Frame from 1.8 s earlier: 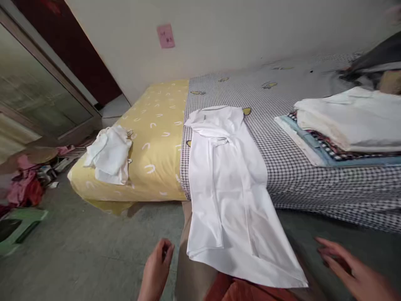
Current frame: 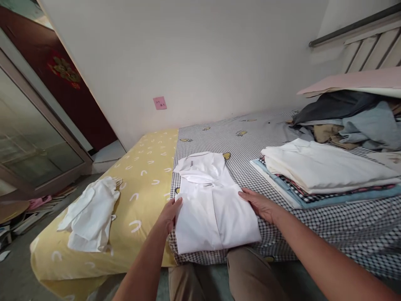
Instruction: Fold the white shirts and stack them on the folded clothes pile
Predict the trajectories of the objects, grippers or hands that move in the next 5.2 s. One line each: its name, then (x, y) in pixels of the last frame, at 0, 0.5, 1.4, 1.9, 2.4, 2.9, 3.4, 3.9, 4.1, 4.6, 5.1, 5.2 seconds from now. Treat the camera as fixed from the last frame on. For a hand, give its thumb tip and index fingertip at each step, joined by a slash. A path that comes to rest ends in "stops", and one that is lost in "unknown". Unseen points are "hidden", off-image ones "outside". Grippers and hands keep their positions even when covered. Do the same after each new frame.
white collared button-up shirt: (212, 205) (210, 204) (203, 196) (204, 190) (203, 192) (203, 194) (204, 197) (198, 187) (201, 192) (202, 190) stops
left hand: (185, 194)/(183, 198) (189, 197)/(185, 195) (170, 176)/(169, 177) (173, 168)/(173, 171) unknown
right hand: (236, 191)/(233, 190) (236, 190)/(234, 183) (212, 215)/(202, 203) (212, 219)/(201, 202) (208, 212)/(200, 202) (208, 214)/(201, 203) (212, 218)/(205, 204) (208, 214)/(202, 202) (209, 214)/(202, 201) (211, 217)/(204, 204) (208, 214)/(202, 201) (208, 213)/(201, 200)

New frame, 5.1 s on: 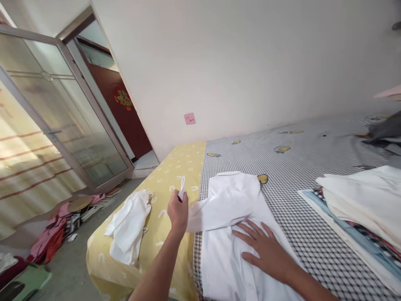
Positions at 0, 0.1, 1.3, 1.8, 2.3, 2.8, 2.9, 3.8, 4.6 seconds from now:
white collared button-up shirt: (236, 226) (237, 226) (249, 219) (242, 215) (242, 233) stops
left hand: (183, 194)/(184, 200) (202, 194)/(201, 199) (232, 175)/(230, 173) (248, 197)/(248, 189) (239, 209)/(237, 200) (206, 252)/(212, 241) (198, 260)/(204, 250) (215, 298)/(211, 293) outside/(218, 293)
right hand: (242, 254)/(233, 233) (241, 253)/(233, 232) (241, 254)/(232, 230) (243, 256)/(233, 230) (242, 254)/(234, 231) (245, 252)/(236, 232) (254, 252)/(245, 231) outside outside

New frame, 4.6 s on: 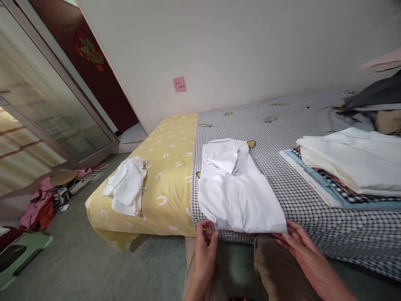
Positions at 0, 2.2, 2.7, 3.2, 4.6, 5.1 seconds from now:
white collared button-up shirt: (233, 184) (229, 183) (233, 184) (233, 191) (227, 180) (228, 177)
right hand: (283, 229)/(281, 221) (268, 224)/(258, 214) (283, 209)/(280, 228) (276, 217)/(272, 224) (247, 152)/(245, 158) (251, 147)/(248, 154)

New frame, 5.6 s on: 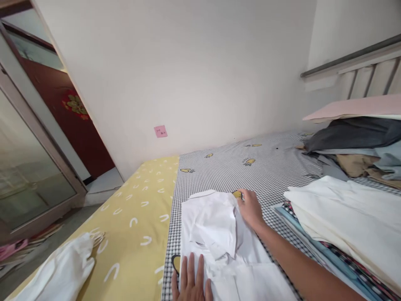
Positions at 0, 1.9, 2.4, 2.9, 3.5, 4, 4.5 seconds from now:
white collared button-up shirt: (222, 255) (230, 279) stops
left hand: (203, 275)/(200, 256) (199, 272)/(197, 251) (200, 274)/(198, 252) (160, 283)/(163, 261) outside outside outside

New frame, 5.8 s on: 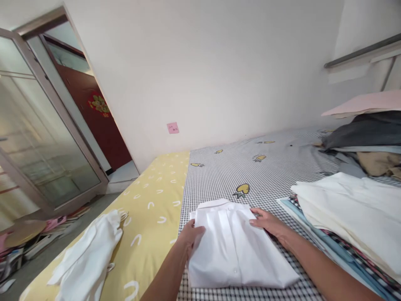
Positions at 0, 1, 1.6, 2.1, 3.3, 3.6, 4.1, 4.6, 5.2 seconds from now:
white collared button-up shirt: (232, 244) (226, 237) stops
right hand: (250, 217)/(246, 211) (218, 235)/(215, 221) (241, 241)/(235, 226) (280, 239)/(271, 226) (236, 207)/(233, 198) (238, 248)/(232, 230) (241, 251)/(235, 234) (250, 279)/(220, 250) (248, 271)/(214, 246)

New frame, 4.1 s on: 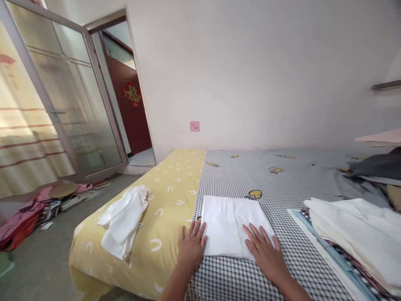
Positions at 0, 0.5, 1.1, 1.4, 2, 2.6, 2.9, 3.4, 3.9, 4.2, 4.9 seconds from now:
white collared button-up shirt: (235, 226) (235, 226) (235, 226) (235, 226) (235, 226) (232, 228) (217, 202) (240, 229) (243, 231) stops
left hand: (205, 237)/(207, 224) (197, 235)/(196, 224) (195, 234)/(191, 223) (195, 234)/(190, 223) (194, 234)/(190, 224) (192, 234)/(188, 223) (194, 237)/(193, 226) (194, 233)/(189, 222) (194, 232)/(189, 222) (194, 233)/(187, 222) (201, 235)/(203, 230)
right hand: (247, 242)/(243, 228) (252, 263)/(229, 234) (251, 256)/(223, 231) (246, 245)/(224, 229) (244, 245)/(223, 228) (234, 220)/(229, 205) (236, 193)/(238, 184) (253, 240)/(255, 237) (299, 249)/(300, 249) (283, 240)/(291, 239) (308, 253)/(301, 232)

